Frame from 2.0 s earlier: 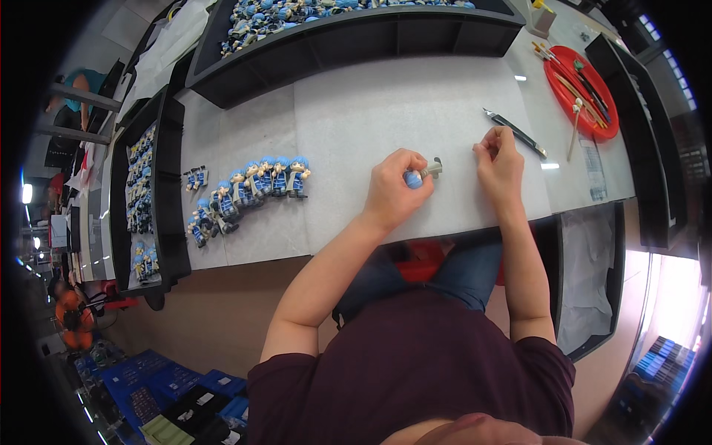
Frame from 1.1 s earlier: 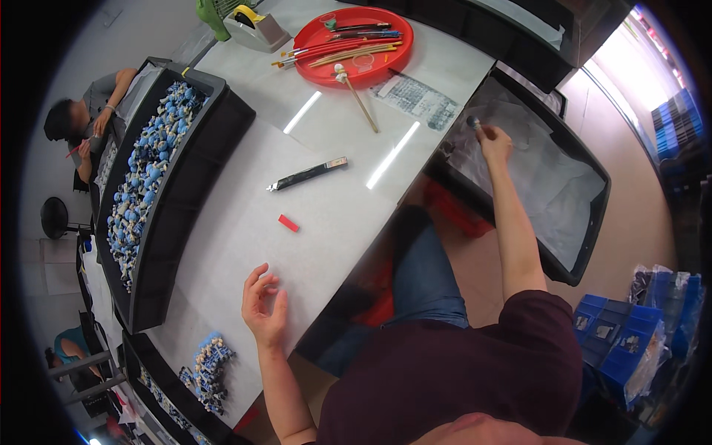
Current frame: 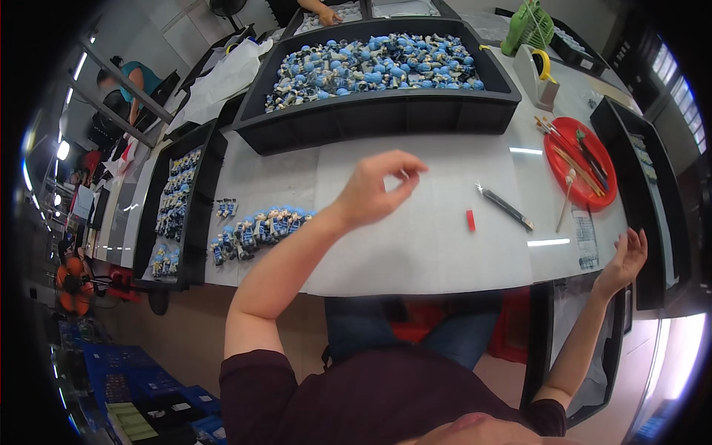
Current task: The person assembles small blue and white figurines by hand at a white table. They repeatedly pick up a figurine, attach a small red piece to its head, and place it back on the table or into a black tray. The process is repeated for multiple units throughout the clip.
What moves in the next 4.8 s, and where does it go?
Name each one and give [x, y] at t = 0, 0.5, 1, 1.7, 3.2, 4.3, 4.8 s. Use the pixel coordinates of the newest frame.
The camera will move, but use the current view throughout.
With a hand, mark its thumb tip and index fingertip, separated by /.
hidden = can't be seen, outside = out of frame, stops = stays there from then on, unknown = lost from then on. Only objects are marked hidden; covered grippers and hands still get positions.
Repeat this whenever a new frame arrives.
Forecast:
bunch of blue-haired figurines: hidden hidden hidden hidden [381, 88] [376, 122] [392, 169]
left hand: [411, 179]/[420, 167] [370, 93]/[358, 72] [376, 107]/[366, 77] [366, 108]/[354, 86] [373, 110]/[364, 94] [383, 167]/[374, 137] [384, 207]/[384, 168]
right hand: [622, 236]/[637, 230] [404, 79]/[411, 49] [390, 102]/[382, 69] [377, 106]/[381, 68] [370, 76]/[384, 67] [379, 126]/[400, 96] [407, 194]/[403, 143]

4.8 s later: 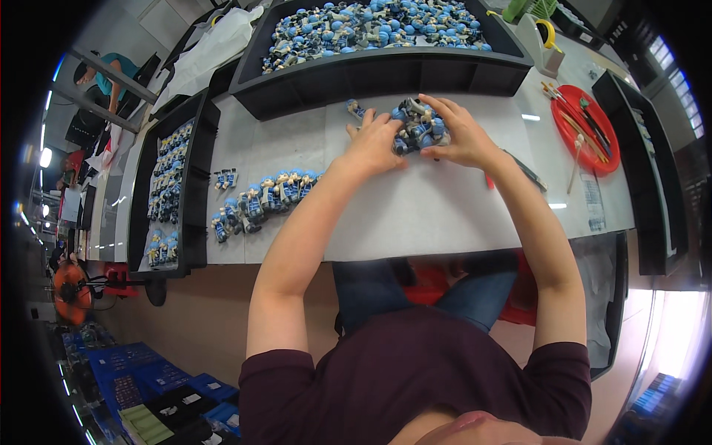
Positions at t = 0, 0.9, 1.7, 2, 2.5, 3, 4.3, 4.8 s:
bunch of blue-haired figurines: [412, 126] [390, 125] stops
blue-haired figurine: hidden [452, 167] [437, 191] stops
left hand: [401, 165]/[399, 126] [419, 176]/[425, 162] [426, 178]/[434, 167] [424, 177]/[432, 167] [419, 174]/[431, 169] [422, 177]/[430, 165] [425, 192]/[431, 167] [426, 192]/[431, 166]
right hand: [428, 151]/[423, 99] [469, 177]/[462, 168] [452, 201]/[443, 192] [451, 203]/[443, 192] [446, 207]/[442, 195] [455, 201]/[443, 193] stops

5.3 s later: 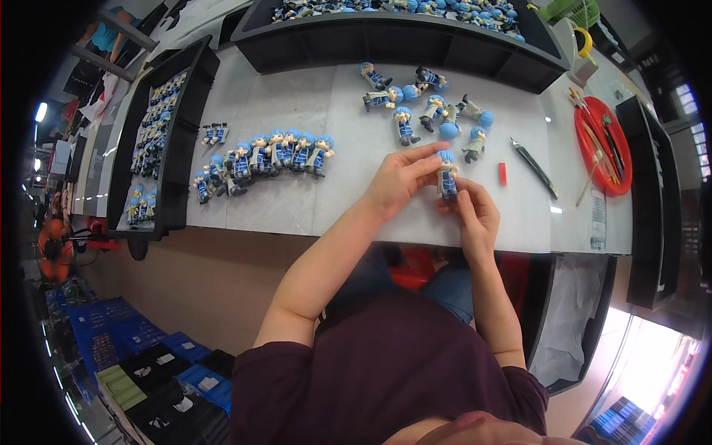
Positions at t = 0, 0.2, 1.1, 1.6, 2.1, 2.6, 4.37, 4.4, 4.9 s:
blue-haired figurine: [447, 175] [445, 176] [447, 175] [449, 173] [452, 175] [604, 274] hidden hidden hidden
blue-haired figurine: [475, 144] [475, 144] [475, 144] [475, 144] [475, 144] [475, 144] [482, 143] [480, 143] [442, 174]
left hand: [436, 162]/[448, 146] [435, 158]/[446, 148] [437, 165]/[442, 146] [434, 166]/[442, 138] [435, 176]/[447, 143] [423, 177]/[432, 158] [439, 176]/[447, 164] [437, 173]/[445, 162] [429, 158]/[441, 148]
right hand: [462, 190]/[452, 179] [457, 195]/[455, 180] [447, 203]/[469, 179] [450, 197]/[474, 172] [455, 195]/[464, 181] [597, 278]/[601, 279] [477, 155]/[491, 147] [477, 157]/[491, 149] [443, 195]/[469, 177]

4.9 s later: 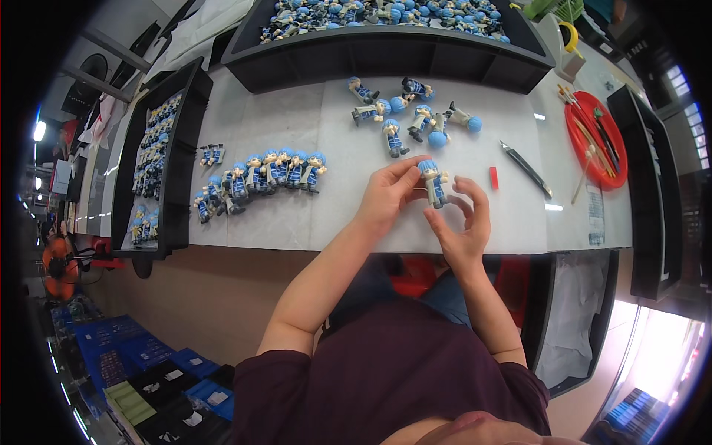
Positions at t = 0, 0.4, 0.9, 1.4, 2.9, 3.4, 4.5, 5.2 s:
left hand: [418, 168]/[430, 157] [420, 171]/[432, 157] [422, 171]/[434, 160] [421, 172]/[432, 161] [418, 166]/[431, 158] [436, 192]/[434, 159] [433, 189]/[424, 147] [427, 188]/[432, 155]

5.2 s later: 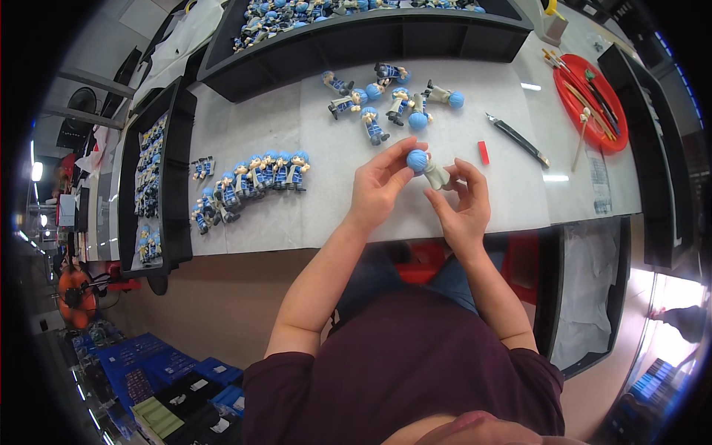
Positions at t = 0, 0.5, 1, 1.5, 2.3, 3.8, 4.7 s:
blue-haired figurine: [427, 169] [425, 171] [462, 178] [444, 192] [621, 233] hidden hidden
blue-haired figurine: [418, 112] [418, 112] [418, 112] [418, 112] [418, 112] [418, 112] [421, 159]
left hand: [412, 172]/[413, 138] [413, 180]/[415, 142] [417, 192]/[423, 151] [435, 201]/[445, 174] [424, 193]/[428, 170] [432, 188]/[439, 174] [413, 167]/[420, 152]
right hand: [428, 192]/[457, 161] [431, 192]/[460, 159] [471, 192]/[483, 176] [459, 207]/[462, 184] [611, 239]/[617, 238] [433, 135]/[423, 107] [490, 152]/[482, 141]

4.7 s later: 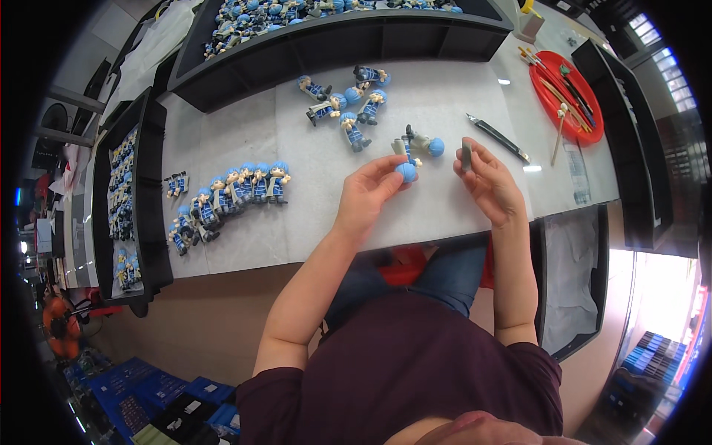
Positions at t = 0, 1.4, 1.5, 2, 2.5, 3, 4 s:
small red block: [465, 157] [437, 176] [442, 175] [434, 180] [463, 154] [463, 151] [438, 171]
blue-haired figurine: [404, 162] [417, 174] stops
left hand: [398, 172]/[403, 156] [415, 189]/[421, 174] stops
right hand: [474, 153]/[464, 141] [433, 178]/[434, 170] [433, 178]/[434, 170] [432, 179]/[433, 170] [470, 165]/[477, 143] [460, 159]/[463, 142] [435, 172]/[437, 166]

